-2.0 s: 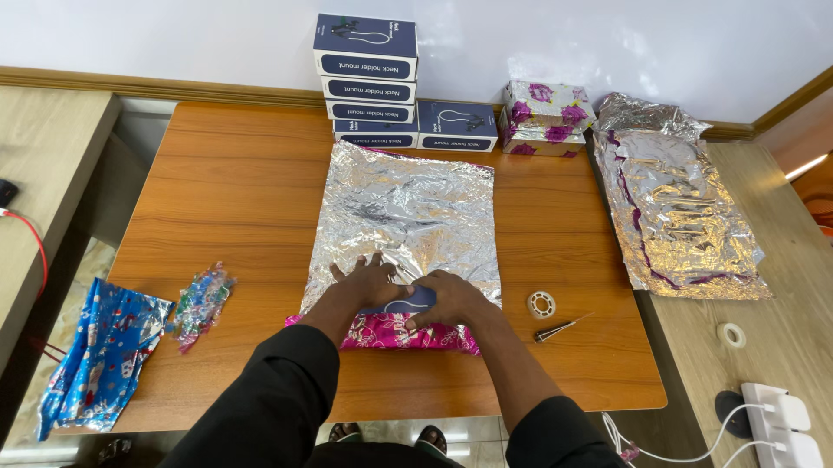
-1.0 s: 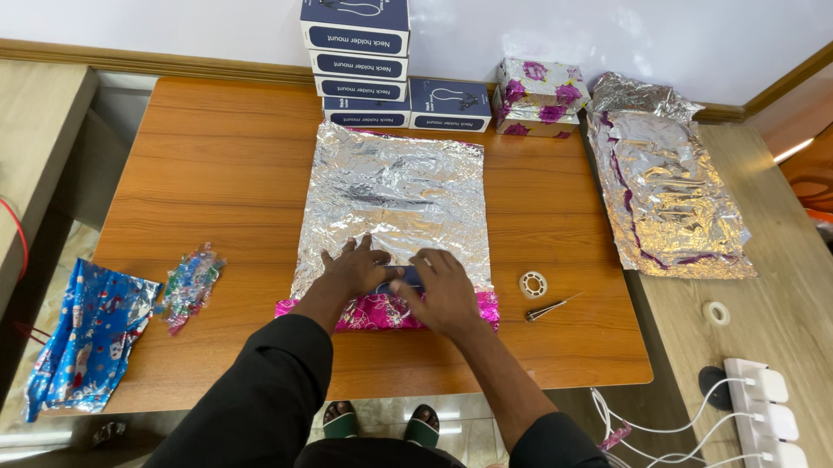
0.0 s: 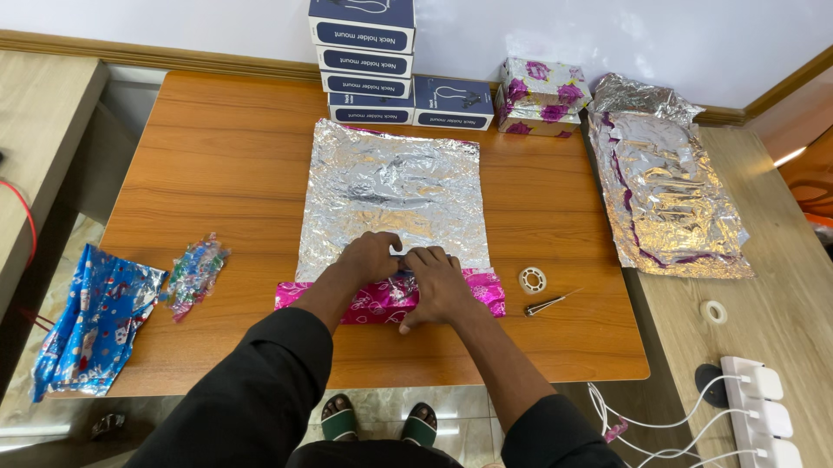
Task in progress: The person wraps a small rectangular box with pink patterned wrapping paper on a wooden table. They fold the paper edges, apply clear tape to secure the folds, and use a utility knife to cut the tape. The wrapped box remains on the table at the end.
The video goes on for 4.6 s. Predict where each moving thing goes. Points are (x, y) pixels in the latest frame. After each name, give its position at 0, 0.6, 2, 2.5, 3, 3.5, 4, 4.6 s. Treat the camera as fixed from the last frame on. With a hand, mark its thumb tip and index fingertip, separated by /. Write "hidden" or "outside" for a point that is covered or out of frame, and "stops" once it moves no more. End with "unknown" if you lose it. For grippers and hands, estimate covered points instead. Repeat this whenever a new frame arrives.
pink patterned foil wrapping paper: (394, 224) (394, 214) (391, 207) (395, 207) (391, 205) (389, 206) (389, 206) (399, 225)
small dark blue box: (405, 272) (388, 254) hidden hidden hidden hidden hidden hidden
left hand: (402, 265)/(394, 250) (390, 310)/(408, 260) (397, 271)/(402, 230) (383, 278)/(371, 224) (295, 228)/(283, 234) (265, 224)/(256, 218) (391, 264)/(398, 227) (379, 279)/(390, 236)
right hand: (407, 335)/(405, 266) (402, 308)/(409, 252) (453, 249)/(451, 209) (402, 283)/(412, 225) (397, 286)/(406, 221) (399, 284)/(405, 223) (421, 269)/(407, 222) (437, 280)/(436, 233)

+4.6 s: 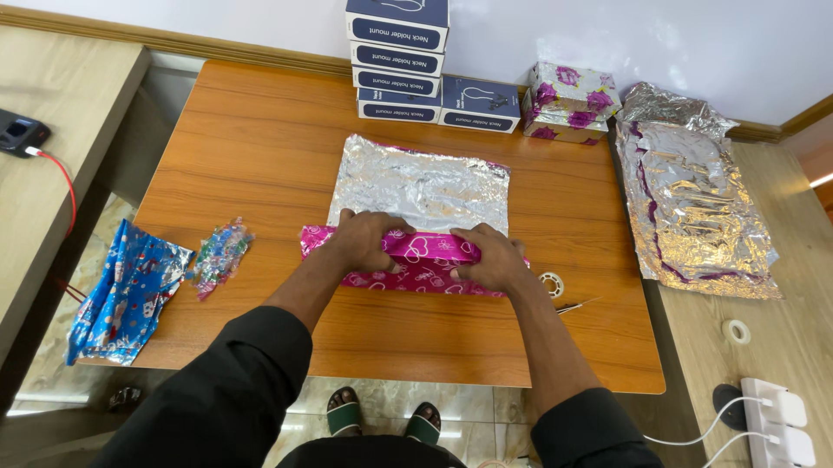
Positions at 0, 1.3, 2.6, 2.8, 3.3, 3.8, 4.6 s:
pink patterned foil wrapping paper: (419, 224) (411, 250) (409, 258) (409, 259) (407, 257) stops
left hand: (397, 276)/(410, 234) (394, 268)/(397, 250) (381, 263)/(361, 242) (340, 236)/(318, 227) (328, 253)/(307, 259) (310, 251)/(300, 250) (428, 290)/(414, 253)
right hand: (454, 280)/(456, 234) (438, 293)/(416, 248) (435, 308)/(423, 253) (437, 305)/(421, 251) (435, 305)/(419, 251) (435, 307)/(419, 250) (440, 291)/(475, 244)

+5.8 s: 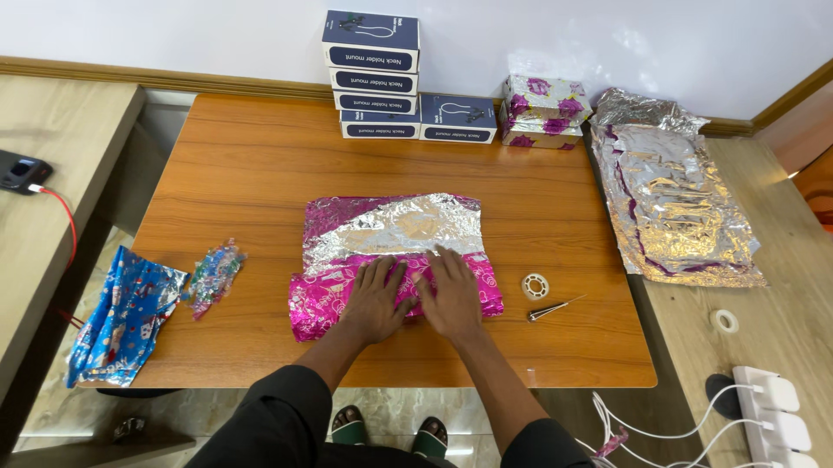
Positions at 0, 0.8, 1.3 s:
left hand: (414, 298)/(401, 262) (308, 283)/(297, 274) (287, 262)/(277, 254)
right hand: (420, 276)/(431, 255) (393, 297)/(410, 265) (394, 289)/(414, 259)

